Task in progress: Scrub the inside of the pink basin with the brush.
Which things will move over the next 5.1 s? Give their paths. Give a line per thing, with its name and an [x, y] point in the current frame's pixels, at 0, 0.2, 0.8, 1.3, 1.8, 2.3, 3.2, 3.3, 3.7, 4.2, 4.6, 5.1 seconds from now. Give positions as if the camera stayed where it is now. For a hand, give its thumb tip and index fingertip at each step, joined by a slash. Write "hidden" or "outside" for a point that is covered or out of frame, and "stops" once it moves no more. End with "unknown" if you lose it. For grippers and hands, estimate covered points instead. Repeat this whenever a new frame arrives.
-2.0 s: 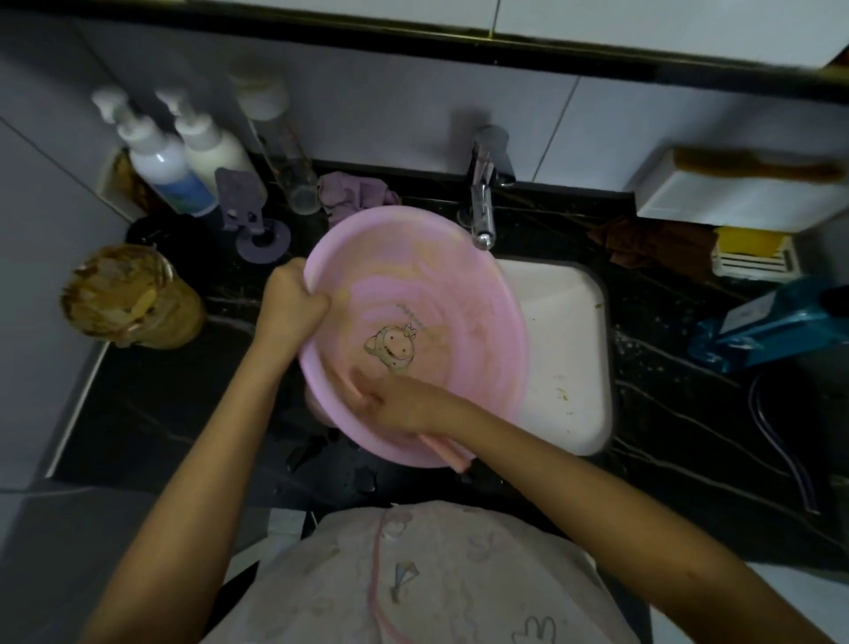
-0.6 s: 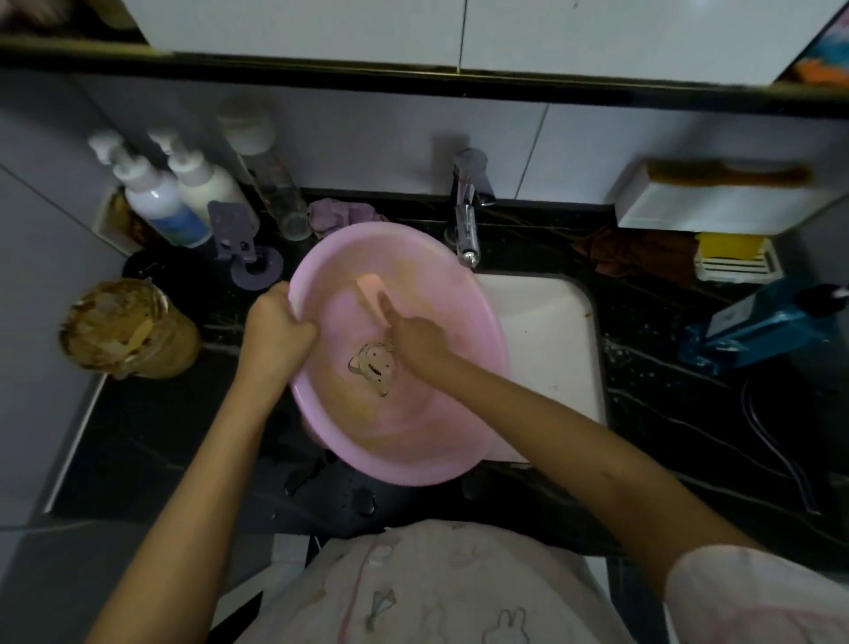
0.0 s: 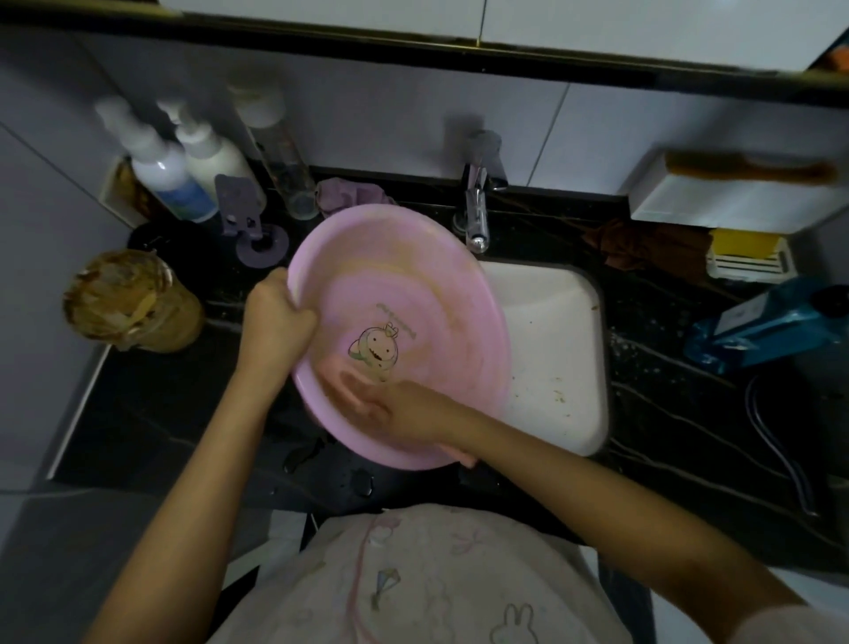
pink plastic basin: [398, 337] [389, 336] [383, 337] [388, 335] [390, 335] [386, 333] [399, 337] [401, 341] [407, 344] [422, 344] [431, 348] [435, 350]
peach long-handled scrub brush: [398, 414] [452, 397] [465, 378] [465, 398] [428, 431] [497, 329] [469, 419] [481, 419] [477, 260] [504, 283] [543, 366] [584, 395]
left hand: [302, 311]/[302, 279] [299, 322]/[294, 291] [291, 330]/[285, 301] [302, 324]/[301, 299] [295, 323]/[294, 294] [291, 319]/[287, 285] [295, 319]/[297, 296] [299, 315]/[303, 294] [311, 289]/[319, 278] [346, 262]/[353, 254] [353, 277]/[366, 265] [365, 341]/[358, 280]
right hand: [365, 407]/[344, 372] [438, 401]/[431, 366] [457, 385]/[454, 359] [444, 394]/[448, 380] [383, 417]/[368, 434] [499, 334]/[474, 301] [468, 419]/[443, 415] [482, 415]/[458, 413] [474, 274]/[441, 249] [474, 295]/[488, 277] [521, 366]/[510, 343] [548, 380]/[555, 378]

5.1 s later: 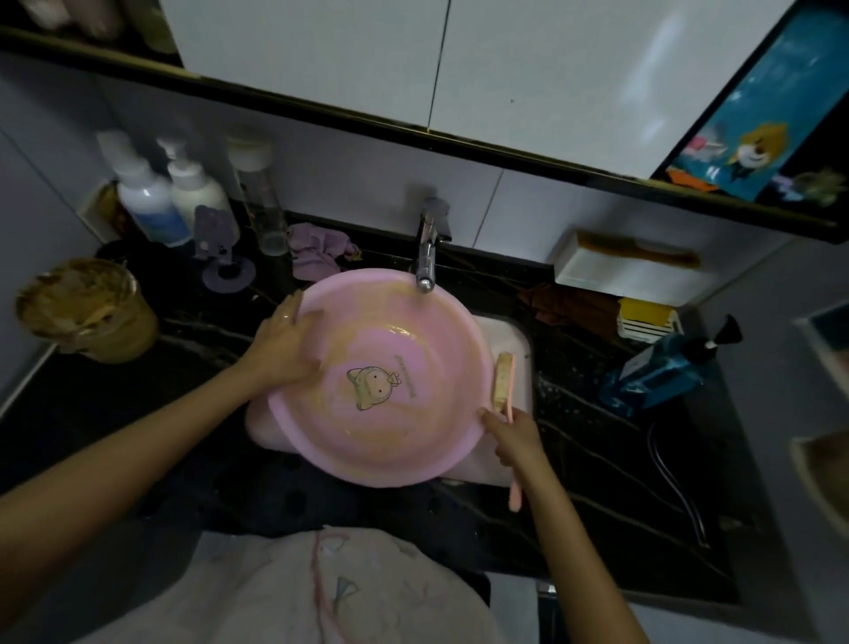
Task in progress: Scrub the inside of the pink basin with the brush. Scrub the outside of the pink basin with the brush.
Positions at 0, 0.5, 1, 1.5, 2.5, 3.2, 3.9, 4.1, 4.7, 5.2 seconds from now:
pink plastic basin: [381, 377] [422, 382] [449, 392] [421, 355] [420, 345] [404, 335] [404, 336] [405, 335] [412, 338] [415, 346]
peach long-handled scrub brush: [511, 425] [524, 385] [542, 368] [525, 374] [521, 373] [521, 394] [482, 357] [481, 365] [479, 369] [464, 379]
left hand: [316, 366]/[316, 310] [385, 395]/[398, 390] [426, 353]/[438, 357] [411, 285]/[381, 314] [416, 273]/[380, 302] [383, 265]/[350, 294] [369, 258]/[352, 288] [377, 258]/[357, 285] [396, 261]/[368, 289] [402, 268]/[379, 297]
right hand: [480, 409]/[487, 410] [491, 373]/[499, 348] [544, 335]/[542, 322] [517, 349]/[520, 321] [518, 353]/[524, 322] [517, 375]/[513, 356] [480, 347]/[491, 319] [478, 356]/[499, 327] [477, 364]/[506, 333] [461, 375]/[501, 346]

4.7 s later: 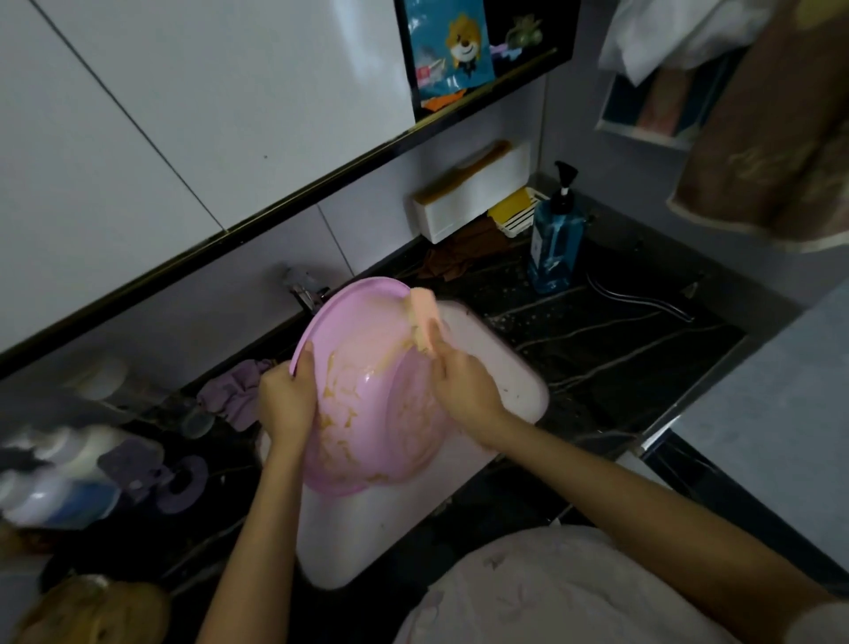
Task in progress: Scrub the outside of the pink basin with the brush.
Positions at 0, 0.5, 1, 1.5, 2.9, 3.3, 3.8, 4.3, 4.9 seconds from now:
pink plastic basin: [371, 386] [378, 390] [388, 389] [390, 393] [381, 387] [378, 384] [381, 379] [378, 379] [368, 380]
peach long-handled scrub brush: [439, 359] [436, 377] [449, 367] [441, 397] [431, 457] [426, 448] [452, 411] [429, 427] [419, 378]
left hand: [303, 345]/[302, 385] [312, 345]/[316, 383] [324, 342]/[329, 373] [326, 353]/[332, 396] [316, 344]/[315, 388] [310, 343]/[312, 385] [316, 338]/[315, 380] [311, 337]/[307, 381] [300, 342]/[300, 383]
right hand: [434, 357]/[432, 316] [431, 377]/[437, 328] [437, 358]/[444, 312] [429, 397]/[416, 344] [406, 443]/[423, 419] [428, 441]/[413, 435] [452, 414]/[439, 407] [416, 438]/[410, 430] [417, 387]/[408, 377]

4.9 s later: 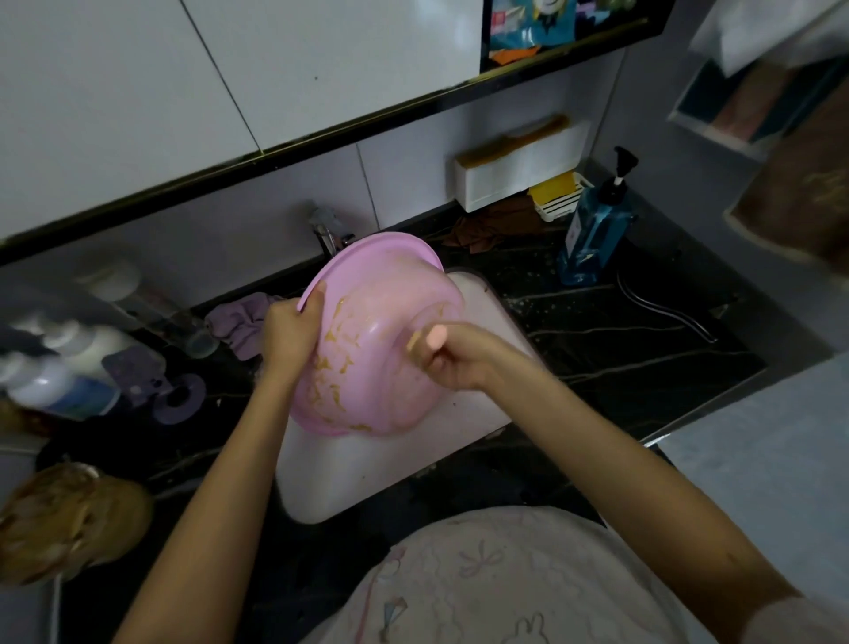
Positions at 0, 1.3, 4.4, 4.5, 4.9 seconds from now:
peach long-handled scrub brush: [428, 343] [392, 428] hidden [377, 449] [391, 389]
left hand: [316, 283]/[309, 324] [289, 307]/[297, 338] [298, 305]/[308, 335] [297, 304]/[307, 335] [306, 304]/[314, 338]
right hand: [425, 351]/[418, 339] [377, 437]/[408, 362] unknown

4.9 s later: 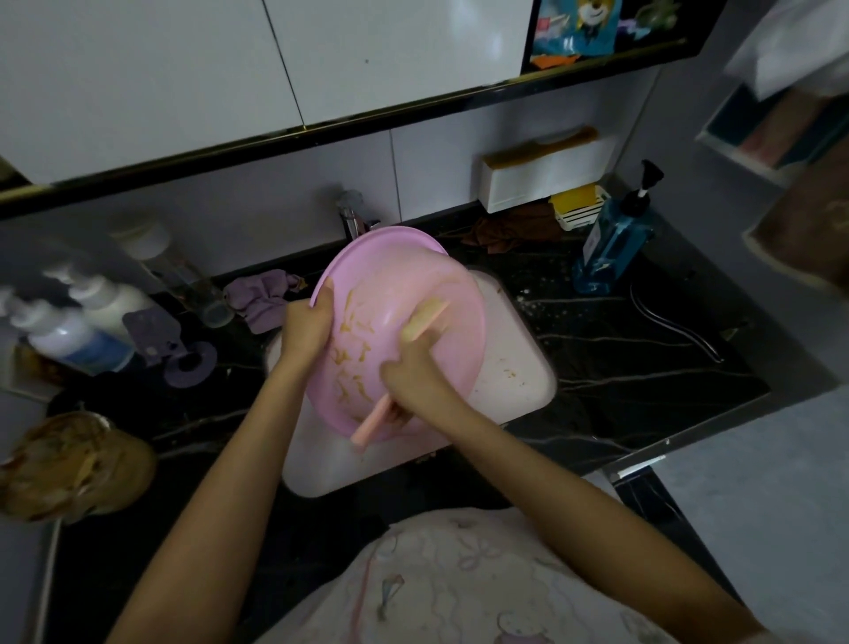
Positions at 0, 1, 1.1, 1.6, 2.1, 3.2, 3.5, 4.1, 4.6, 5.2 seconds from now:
pink plastic basin: [397, 333] [395, 335] [398, 336] [398, 336] [396, 333] [416, 336] [423, 345] [435, 343] [420, 332] [416, 331]
peach long-handled scrub brush: [402, 370] [418, 387] [426, 344] [451, 369] [409, 391] [472, 303] [476, 322] [467, 308] [445, 362] [481, 338]
left hand: [327, 281]/[330, 315] [318, 294]/[322, 332] [321, 294]/[325, 332] [325, 293]/[326, 335] [322, 293]/[325, 337] [363, 310]/[373, 348] [394, 311]/[394, 352] [403, 295]/[406, 341] [379, 279]/[378, 325] [387, 264]/[376, 311]
right hand: [389, 375]/[426, 364] [416, 374]/[432, 352] [415, 350]/[456, 303] [439, 359]/[462, 346] [406, 381]/[422, 349] [453, 290]/[446, 273] [466, 306]/[472, 303] [463, 298]/[487, 266] [431, 375]/[429, 313] [464, 327]/[467, 284]

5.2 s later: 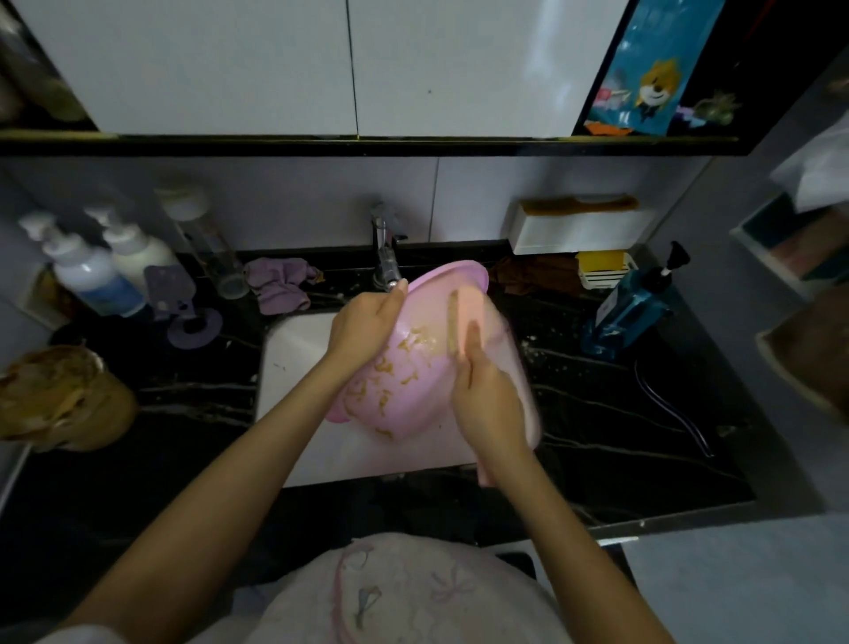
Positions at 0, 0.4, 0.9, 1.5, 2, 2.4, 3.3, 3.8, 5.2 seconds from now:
pink plastic basin: [414, 352] [411, 350] [398, 347] [404, 348] [404, 342] [395, 348] [399, 343] [401, 345] [405, 345]
peach long-handled scrub brush: [475, 374] [433, 392] [487, 379] [444, 390] [487, 351] [491, 353] [450, 383] [485, 378] [446, 389]
left hand: [403, 281]/[381, 323] [390, 278]/[370, 319] [372, 276]/[356, 319] [379, 272]/[360, 315] [324, 340]/[325, 366] [367, 297]/[353, 330] [374, 285]/[354, 319] stops
right hand: [461, 359]/[474, 318] [423, 393]/[432, 341] [480, 365]/[497, 326] [435, 390]/[451, 334] [479, 334]/[488, 295] [480, 346]/[480, 307] [438, 387]/[453, 339] [479, 364]/[493, 327] [448, 358]/[441, 358]

